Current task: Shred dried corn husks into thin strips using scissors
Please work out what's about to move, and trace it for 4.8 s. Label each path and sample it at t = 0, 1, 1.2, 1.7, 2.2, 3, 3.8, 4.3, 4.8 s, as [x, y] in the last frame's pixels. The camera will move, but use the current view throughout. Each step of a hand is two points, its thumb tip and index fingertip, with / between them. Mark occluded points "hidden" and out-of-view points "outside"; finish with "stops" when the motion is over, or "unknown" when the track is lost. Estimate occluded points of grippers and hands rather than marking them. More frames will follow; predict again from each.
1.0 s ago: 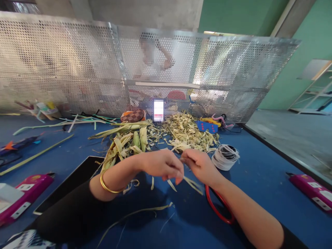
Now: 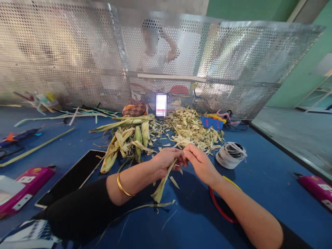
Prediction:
pale green split corn husk: [165, 178] [177, 177] [176, 177] [169, 182] [172, 186] [182, 196] [184, 205] [184, 202] [185, 198]
left hand: [183, 158]/[183, 158] [182, 148]/[185, 149] [182, 149]/[183, 150] [184, 154]/[185, 154] [181, 153]/[182, 156] [181, 153]/[181, 157] [187, 168]/[189, 169] [188, 159]/[186, 163] [185, 159]/[185, 158]
right hand: [184, 151]/[186, 161] [182, 152]/[182, 159] [184, 152]/[186, 159] [187, 151]/[189, 157] [186, 154]/[187, 159] [186, 161]/[186, 166] [183, 153]/[185, 158] [190, 156]/[190, 158] [187, 163]/[189, 167]

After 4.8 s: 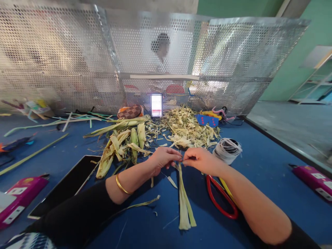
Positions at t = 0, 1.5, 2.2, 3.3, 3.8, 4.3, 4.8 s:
pale green split corn husk: [183, 197] [164, 185] [161, 183] [163, 180] [162, 180] [162, 180] [165, 178]
left hand: [182, 159]/[182, 157] [178, 154]/[180, 155] [177, 151]/[178, 153] stops
right hand: [184, 162]/[186, 166] [180, 154]/[183, 155] [178, 155]/[178, 156] [180, 150]/[183, 154] [179, 149]/[183, 154] [179, 151]/[181, 154] [182, 147]/[185, 151]

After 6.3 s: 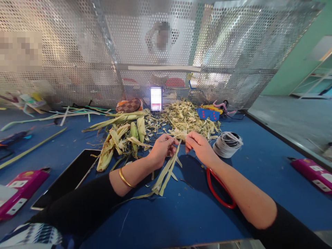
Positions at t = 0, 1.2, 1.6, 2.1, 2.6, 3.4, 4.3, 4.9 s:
pale green split corn husk: [169, 170] [165, 188] [165, 190] [165, 190] [166, 185] [165, 179] [165, 176] [164, 176]
left hand: [174, 140]/[172, 142] [186, 156]/[183, 160] [186, 160]/[187, 162] [188, 157]/[186, 161] [186, 150]/[184, 154] [183, 149]/[181, 149] [183, 147]/[181, 146] [180, 148]/[181, 147]
right hand: [185, 139]/[189, 146] [181, 142]/[179, 148] [181, 141]/[181, 146] [182, 141]/[181, 145] [182, 156]/[184, 156] [184, 155]/[187, 159] [183, 150]/[179, 146] [183, 149]/[179, 144]

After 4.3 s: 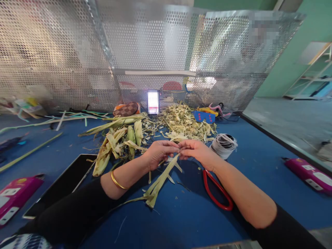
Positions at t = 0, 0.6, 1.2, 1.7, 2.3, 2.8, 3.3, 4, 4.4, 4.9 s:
pale green split corn husk: [162, 180] [161, 179] [161, 181] [163, 169] [164, 164] [161, 170] stops
left hand: [180, 150]/[177, 149] [177, 150]/[178, 150] [175, 148]/[177, 150] [174, 146]/[174, 148] [172, 142]/[171, 146] [183, 150]/[178, 142] [175, 143]/[174, 147] [170, 138]/[171, 144] [170, 137]/[169, 142] [166, 135]/[166, 138]
right hand: [179, 153]/[176, 149] [180, 152]/[176, 147] [176, 152]/[175, 152] [179, 145]/[180, 147] [184, 142]/[183, 144] [180, 145]/[180, 146] [180, 144]/[178, 144] [179, 144]/[179, 145] [177, 146]/[178, 149] [178, 146]/[180, 148]

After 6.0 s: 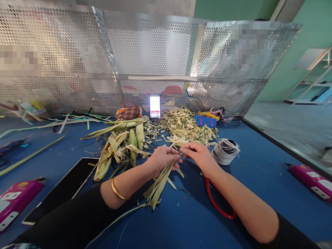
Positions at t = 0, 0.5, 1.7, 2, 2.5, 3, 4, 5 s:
pale green split corn husk: [162, 179] [160, 184] [165, 197] [168, 202] [169, 199] [177, 206] [182, 207] [177, 203]
left hand: [183, 157]/[181, 156] [183, 156]/[183, 159] [176, 154]/[175, 160] [176, 154]/[175, 159] [175, 156]/[174, 161] [178, 164]/[179, 168] [183, 163]/[181, 169] [181, 164]/[179, 163]
right hand: [180, 149]/[180, 151] [181, 150]/[179, 153] [176, 160]/[175, 162] [178, 159]/[176, 160] [178, 158]/[179, 160] [182, 161]/[184, 163] [180, 159]/[179, 162] [180, 162]/[175, 159]

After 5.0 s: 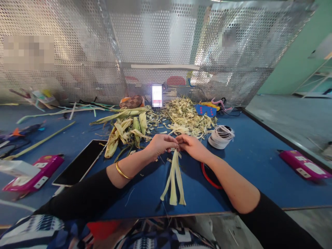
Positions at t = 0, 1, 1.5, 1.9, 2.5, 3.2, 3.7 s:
pale green split corn husk: [175, 176] [170, 175] [168, 170] [162, 164] [169, 169] [171, 172] [170, 173]
left hand: [179, 146]/[177, 145] [173, 141]/[176, 142] [175, 140]/[177, 142] [167, 136]/[167, 139] [172, 135]/[171, 138] [172, 136]/[170, 140] [176, 137]/[175, 139]
right hand: [179, 145]/[175, 142] [176, 145]/[174, 144] [176, 143]/[176, 143] [180, 139]/[181, 142] [178, 137]/[179, 144] [175, 140]/[177, 147] [173, 140]/[175, 145]

